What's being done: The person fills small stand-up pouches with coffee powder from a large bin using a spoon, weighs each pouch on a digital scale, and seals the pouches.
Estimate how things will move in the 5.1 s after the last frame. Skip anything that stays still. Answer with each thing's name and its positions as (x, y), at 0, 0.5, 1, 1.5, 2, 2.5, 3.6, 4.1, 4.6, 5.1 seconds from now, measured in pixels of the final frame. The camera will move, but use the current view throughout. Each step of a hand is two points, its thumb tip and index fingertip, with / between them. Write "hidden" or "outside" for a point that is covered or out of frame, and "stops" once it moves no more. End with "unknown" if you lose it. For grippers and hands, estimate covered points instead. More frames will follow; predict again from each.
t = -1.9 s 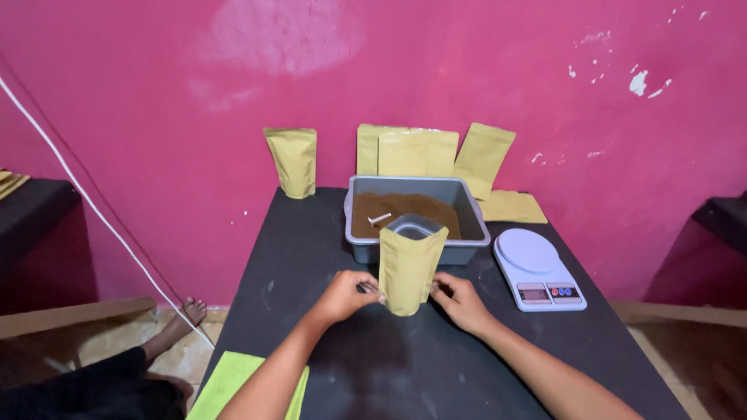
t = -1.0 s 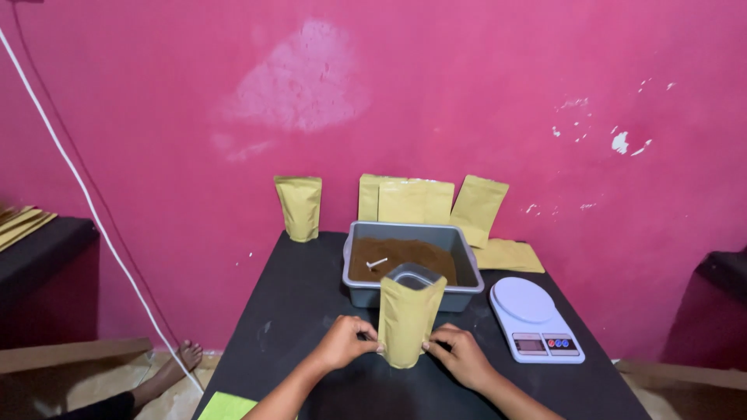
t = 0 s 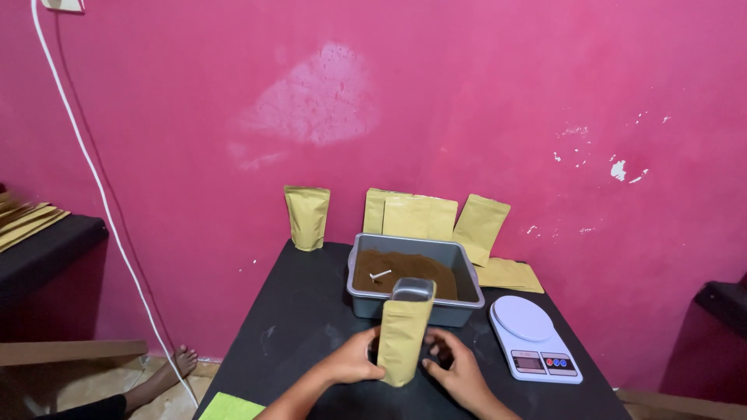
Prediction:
open kraft paper stand-up pouch: (404, 335) (416, 326) (413, 329) (402, 327) (420, 314) (399, 327) (413, 321) (406, 325) stops
left hand: (382, 372)/(398, 337) (380, 343)/(378, 337) (379, 357)/(378, 354) (390, 381)/(390, 342) (385, 341)/(382, 338) (387, 383)/(379, 344) (382, 341)/(382, 341) (377, 355)/(377, 351) (378, 353)/(377, 350) (375, 347)/(376, 339)
right hand: (428, 366)/(427, 334) (431, 351)/(432, 349) (430, 362)/(431, 360) (428, 360)/(424, 352) (435, 338)/(433, 342) (428, 379)/(418, 363) (434, 343)/(436, 349) (428, 353)/(435, 362) (429, 355)/(436, 361) (429, 359)/(427, 352)

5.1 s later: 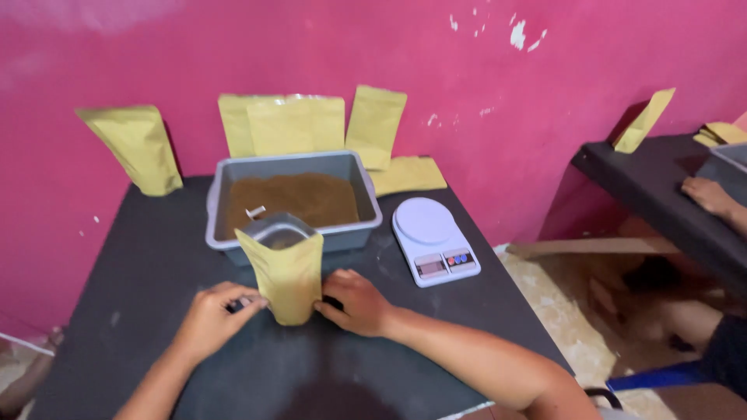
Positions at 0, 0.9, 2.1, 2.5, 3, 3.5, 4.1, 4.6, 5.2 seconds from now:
open kraft paper stand-up pouch: (286, 274) (285, 275) (295, 278) (323, 261) (314, 262) (261, 275) (291, 282) (311, 269) (270, 279)
left hand: (259, 307)/(259, 297) (262, 313)/(253, 308) (275, 323)/(258, 315) (263, 304)/(251, 299) (274, 324)/(267, 313) (278, 340)/(256, 295) (278, 336)/(273, 299) (276, 333)/(269, 288) (287, 344)/(267, 278)
right hand: (321, 306)/(318, 299) (309, 307)/(323, 307) (302, 336)/(297, 290) (316, 313)/(322, 284) (307, 315)/(319, 278) (302, 346)/(297, 327) (298, 350)/(301, 295) (306, 321)/(309, 298) (315, 316)/(317, 302)

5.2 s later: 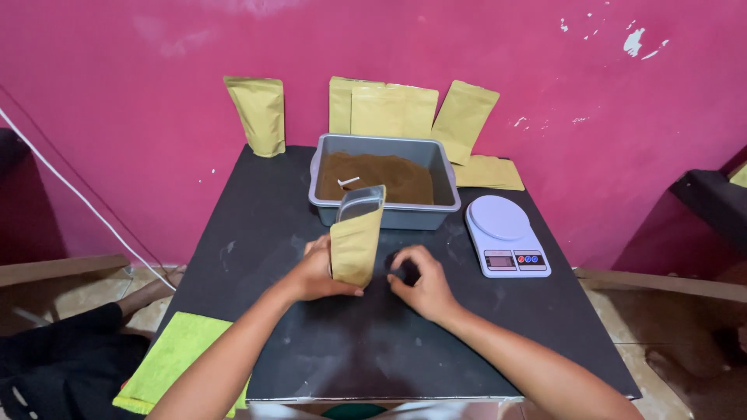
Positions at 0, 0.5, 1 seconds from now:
open kraft paper stand-up pouch: (356, 240) (376, 248) (393, 231)
left hand: (364, 298)/(351, 240) (357, 299)/(355, 259) (359, 285)/(342, 269)
right hand: (391, 281)/(395, 267) (373, 299)/(380, 269) (391, 282)/(397, 258)

